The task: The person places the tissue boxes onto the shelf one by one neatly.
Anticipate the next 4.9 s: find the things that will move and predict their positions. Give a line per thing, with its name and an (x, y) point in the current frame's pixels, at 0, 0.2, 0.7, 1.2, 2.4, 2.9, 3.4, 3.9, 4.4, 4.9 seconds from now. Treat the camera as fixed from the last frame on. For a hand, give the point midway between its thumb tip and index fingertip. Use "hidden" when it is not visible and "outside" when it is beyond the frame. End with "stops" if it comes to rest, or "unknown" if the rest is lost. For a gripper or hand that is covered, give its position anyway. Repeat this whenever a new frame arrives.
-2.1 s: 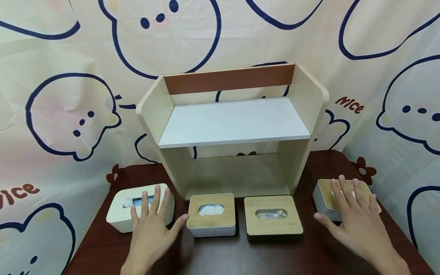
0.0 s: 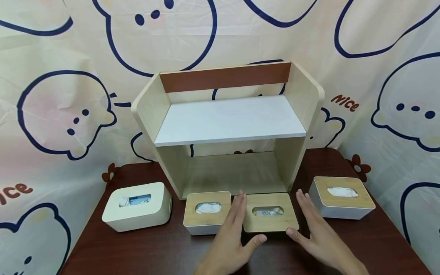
black tissue box with wooden lid: (269, 215) (269, 215) (269, 215) (269, 215) (269, 207) (268, 197) (265, 188) (261, 180) (260, 176) (258, 175)
left hand: (251, 214) (253, 216) (248, 217) (244, 219) (243, 214) (242, 205) (239, 195) (236, 186) (235, 181) (235, 180)
right hand: (287, 210) (286, 211) (284, 215) (285, 219) (288, 211) (287, 200) (283, 191) (279, 183) (276, 179) (275, 177)

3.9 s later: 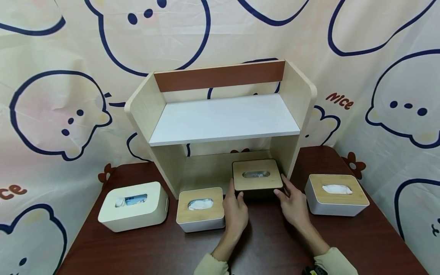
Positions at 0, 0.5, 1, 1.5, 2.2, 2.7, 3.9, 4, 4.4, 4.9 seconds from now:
left hand: (232, 185) (231, 180) (231, 178) (231, 178) (238, 178) (225, 181) (181, 202) (180, 204) (179, 210) (177, 215)
right hand: (275, 182) (272, 177) (271, 175) (271, 177) (272, 184) (259, 191) (221, 204) (220, 205) (217, 208) (215, 209)

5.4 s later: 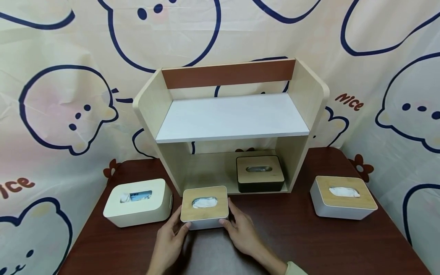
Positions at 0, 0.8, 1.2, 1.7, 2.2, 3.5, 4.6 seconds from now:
small white tissue box with wooden lid: (205, 207) (208, 191) (209, 182) (209, 177) stops
left hand: (182, 213) (186, 194) (188, 185) (187, 179) (187, 177) (177, 185) (97, 207)
right hand: (219, 207) (223, 192) (224, 182) (220, 176) (220, 174) (216, 184) (180, 198)

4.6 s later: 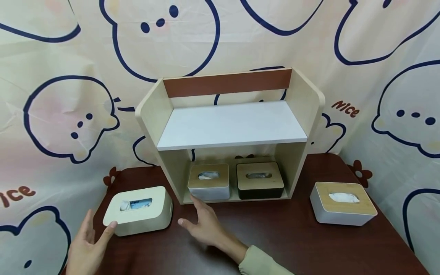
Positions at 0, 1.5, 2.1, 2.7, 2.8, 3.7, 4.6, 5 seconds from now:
large cream tissue box: (137, 211) (138, 212) (142, 220) (151, 221) (154, 222) (191, 212) (206, 191) (201, 182)
left hand: (97, 214) (111, 217) (115, 230) (119, 237) (120, 237) (157, 222) (170, 197) (164, 188)
right hand: (180, 205) (157, 215) (164, 219) (176, 215) (179, 215) (215, 209) (231, 191) (229, 182)

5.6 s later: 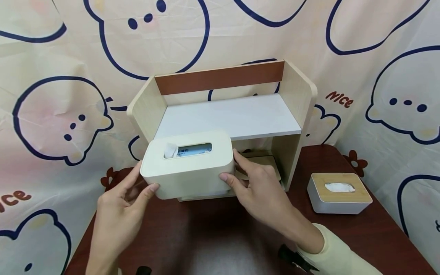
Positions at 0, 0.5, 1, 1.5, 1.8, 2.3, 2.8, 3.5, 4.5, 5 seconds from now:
large cream tissue box: (188, 163) (184, 149) (184, 132) (184, 120) (187, 113) stops
left hand: (148, 170) (143, 154) (143, 138) (145, 122) (150, 115) (153, 113) (153, 113) (153, 112) (210, 165) (249, 181)
right hand: (221, 161) (220, 146) (218, 130) (215, 117) (215, 110) (213, 108) (212, 107) (212, 107) (257, 162) (286, 183)

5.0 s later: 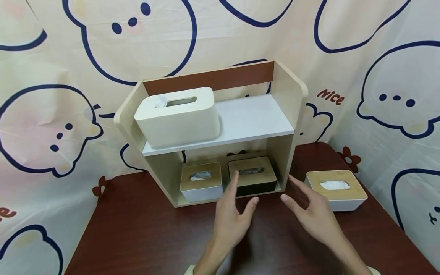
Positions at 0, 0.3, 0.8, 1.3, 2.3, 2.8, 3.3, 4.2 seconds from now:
wide white tissue box with wooden lid: (335, 190) (335, 190) (335, 190) (335, 190) (334, 193) (331, 198) (324, 200) (288, 200)
left hand: (244, 184) (266, 192) (296, 197) (311, 197) (311, 199) (306, 199) (295, 200) (258, 201)
right hand: (281, 184) (301, 191) (346, 194) (354, 192) (348, 195) (349, 197) (343, 199) (305, 200)

